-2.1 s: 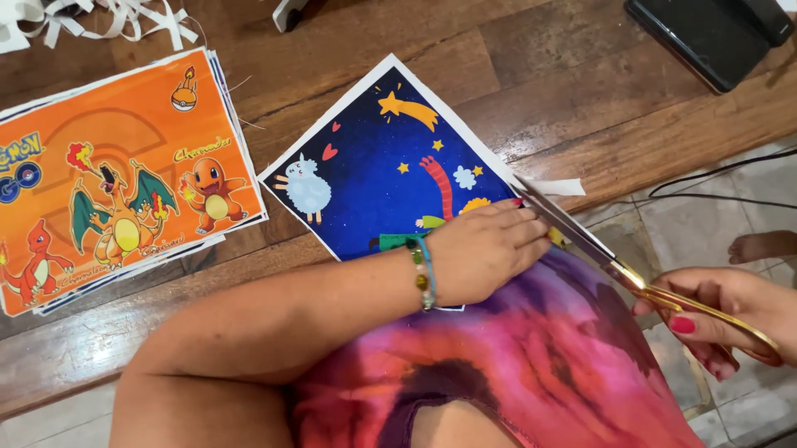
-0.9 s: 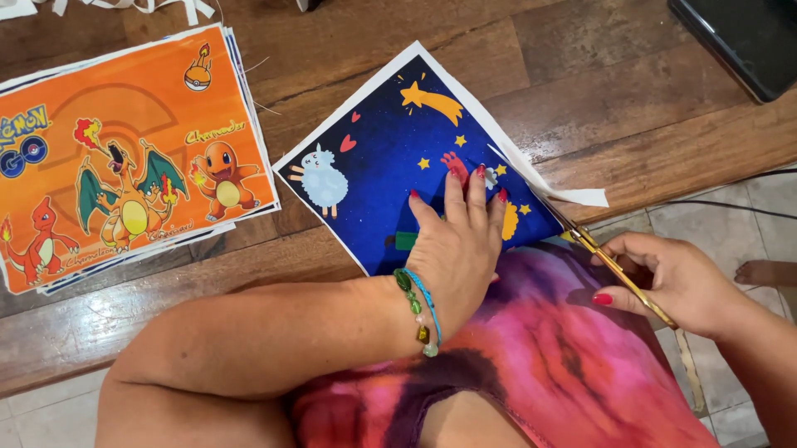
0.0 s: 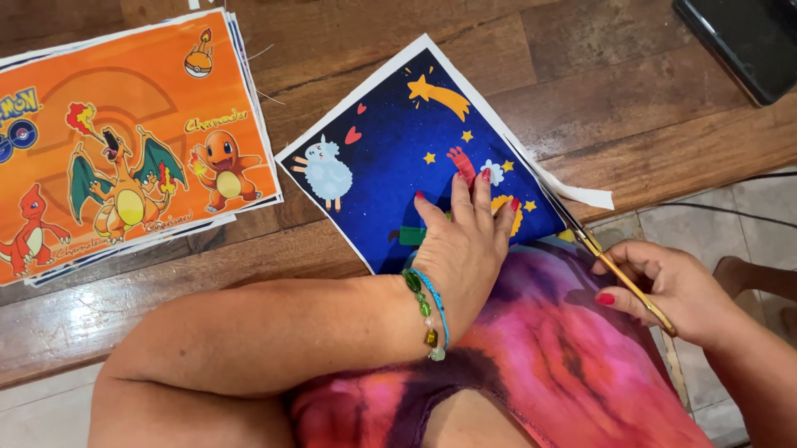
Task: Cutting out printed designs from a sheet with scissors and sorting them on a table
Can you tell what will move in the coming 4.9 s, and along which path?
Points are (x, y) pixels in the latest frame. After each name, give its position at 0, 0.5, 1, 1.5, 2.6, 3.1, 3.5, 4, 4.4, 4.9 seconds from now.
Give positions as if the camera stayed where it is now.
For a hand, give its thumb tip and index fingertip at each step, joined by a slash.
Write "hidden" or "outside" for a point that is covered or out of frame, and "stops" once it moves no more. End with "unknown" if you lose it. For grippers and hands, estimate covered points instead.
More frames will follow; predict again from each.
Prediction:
gold-handled scissors: (585, 239) (581, 233) (581, 234) (581, 225) (575, 218) (571, 213) (570, 206) (564, 198) (560, 191) (557, 184)
right hand: (601, 297)/(597, 273) (596, 295)/(594, 264) (591, 293)/(591, 266) (590, 288)/(591, 255) (585, 277)/(585, 246) (576, 266)/(583, 251) (577, 261)/(579, 240) (574, 253)/(577, 237) (569, 247)/(570, 227) (567, 240)/(565, 219)

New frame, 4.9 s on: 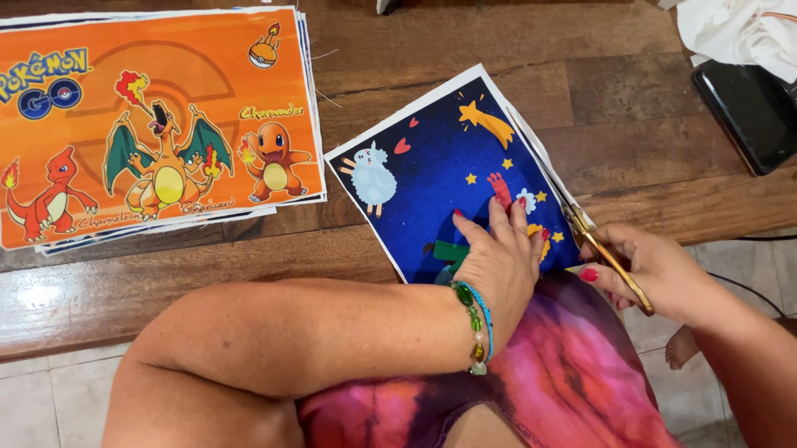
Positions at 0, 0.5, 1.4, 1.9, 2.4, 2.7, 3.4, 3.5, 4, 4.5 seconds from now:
gold-handled scissors: (578, 220) (579, 219) (574, 209) (570, 209) (599, 187) (575, 157) (490, 124) (484, 125) (482, 127) (474, 128)
blue Little Prince fabric print: (458, 194) (460, 194) (461, 195) (462, 204) (495, 211) (488, 221) (399, 197) stops
left hand: (526, 263)/(543, 233) (524, 266)/(542, 234) (525, 268)/(544, 236) (485, 117)/(462, 72) (487, 139)/(496, 111) (445, 54)/(449, 65) (385, 78)/(392, 58) (394, 92)/(395, 81) (391, 81)/(392, 66) (404, 96)/(410, 89)
right hand: (585, 274)/(581, 253) (587, 273)/(584, 246) (579, 260)/(582, 246) (579, 261)/(578, 242) (623, 261)/(600, 220) (593, 229)/(580, 191) (525, 199)/(507, 148) (518, 203)/(498, 142) (502, 201)/(492, 153) (496, 210)/(482, 151)

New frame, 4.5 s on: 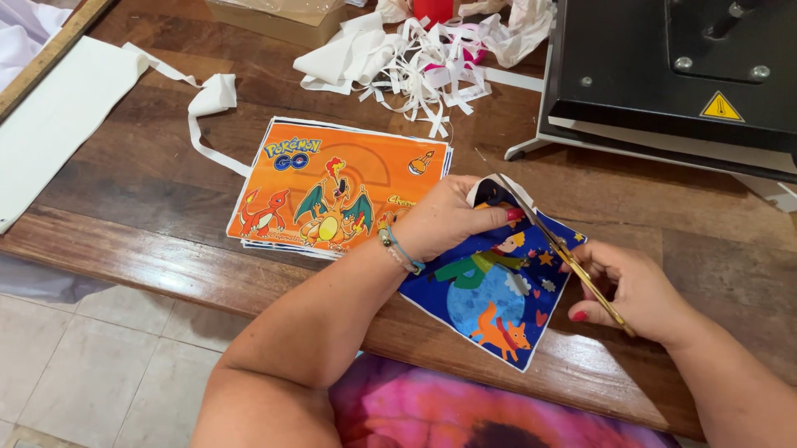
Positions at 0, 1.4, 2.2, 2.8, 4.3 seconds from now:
blue Little Prince fabric print: (494, 274) (491, 271) (490, 271) (491, 271) (522, 272)
left hand: (516, 217)/(521, 214) (504, 196)/(488, 209) (501, 183)/(496, 197) (507, 185)/(482, 206) (517, 207)/(500, 223)
right hand: (567, 318)/(566, 271) (568, 316)/(570, 272) (567, 307)/(567, 269) (560, 301)/(564, 267) (575, 311)/(586, 271)

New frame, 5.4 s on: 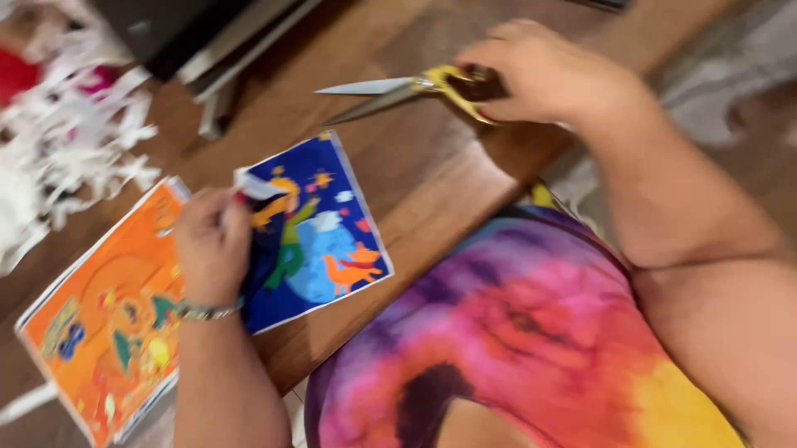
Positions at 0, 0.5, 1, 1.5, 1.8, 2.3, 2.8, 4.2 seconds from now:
gold-handled scissors: (427, 83) (396, 82) (389, 86) (395, 82) (433, 61) stops
blue Little Prince fabric print: (305, 236) (305, 238) (311, 239) (299, 244) (283, 272) (238, 312) (255, 302) (276, 251)
white fabric border strip: hidden hidden hidden hidden hidden (214, 273) (201, 224) hidden
left hand: (236, 201)/(247, 210) (250, 203)/(254, 219) (249, 200)/(249, 222) (236, 213)/(241, 229) (239, 254)/(254, 249) (159, 321)/(197, 309) (220, 261)/(228, 260) (149, 290)/(123, 275)
right hand: (480, 108)/(461, 71) (470, 94)/(453, 76) (476, 99)/(461, 80) (483, 103)/(468, 73) (481, 85)/(458, 63) (256, 274)/(223, 259) (204, 245)/(226, 232) (312, 177)/(291, 149)

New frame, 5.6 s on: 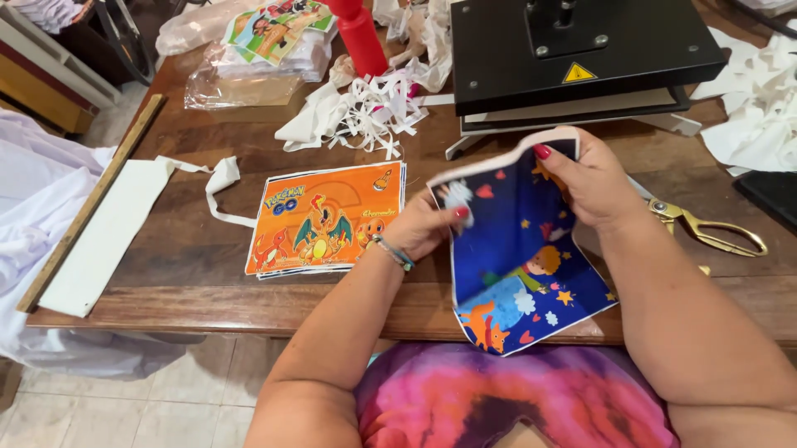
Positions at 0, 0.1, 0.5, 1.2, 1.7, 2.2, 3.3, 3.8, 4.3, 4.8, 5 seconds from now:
gold-handled scissors: (664, 210) (664, 210) (664, 210) (664, 210) (673, 205) (684, 260) (517, 196) (513, 219) (514, 218) (518, 213) (518, 209)
blue Little Prince fabric print: (517, 243) (511, 242) (501, 251) (457, 273) (430, 271) (432, 273) (369, 241) (380, 242) (379, 243) (371, 231) (370, 231)
left hand: (469, 213)/(464, 198) (450, 189)/(447, 180) (444, 181)/(472, 186) (444, 191)/(475, 197) (450, 210)/(455, 199) (459, 219)/(459, 209) (392, 181)/(385, 181) (401, 187)/(403, 179) (401, 187)/(403, 177) (381, 175)/(380, 171) (380, 176)/(381, 169)
right hand: (532, 148)/(540, 153) (532, 147)/(538, 155) (499, 174)/(506, 168) (462, 214)/(469, 208) (634, 215)/(624, 194) (703, 292)/(681, 272) (486, 243)/(484, 190) (490, 247)/(479, 204) (496, 248)/(482, 208) (500, 241)/(491, 207) (505, 240)/(492, 203)

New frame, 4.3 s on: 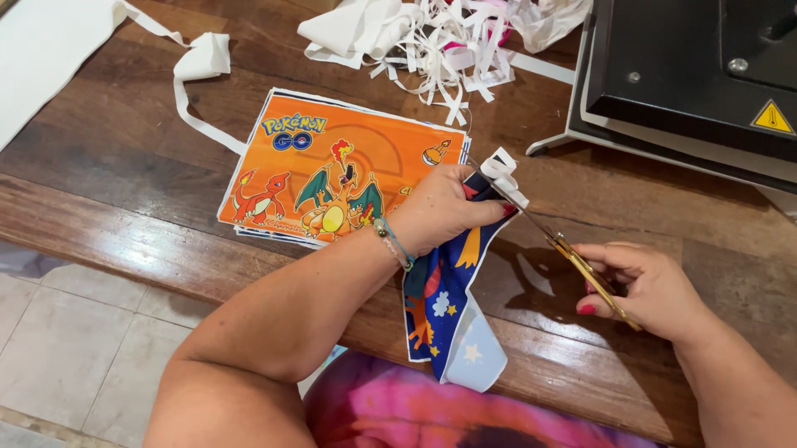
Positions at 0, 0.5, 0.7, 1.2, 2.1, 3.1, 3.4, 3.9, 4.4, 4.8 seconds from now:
blue Little Prince fabric print: (451, 276) (454, 263) (452, 262) (453, 265) (460, 264) (460, 272) (459, 271) (467, 269) (456, 266) (457, 270)
left hand: (514, 211)/(517, 194) (499, 187)/(496, 179) (498, 189)/(498, 176) (507, 201)/(506, 184) (507, 196)/(513, 185) (512, 213)/(518, 206) (509, 214)/(516, 208) (505, 203)/(510, 194) (504, 196)/(507, 182) (508, 199)/(512, 183)

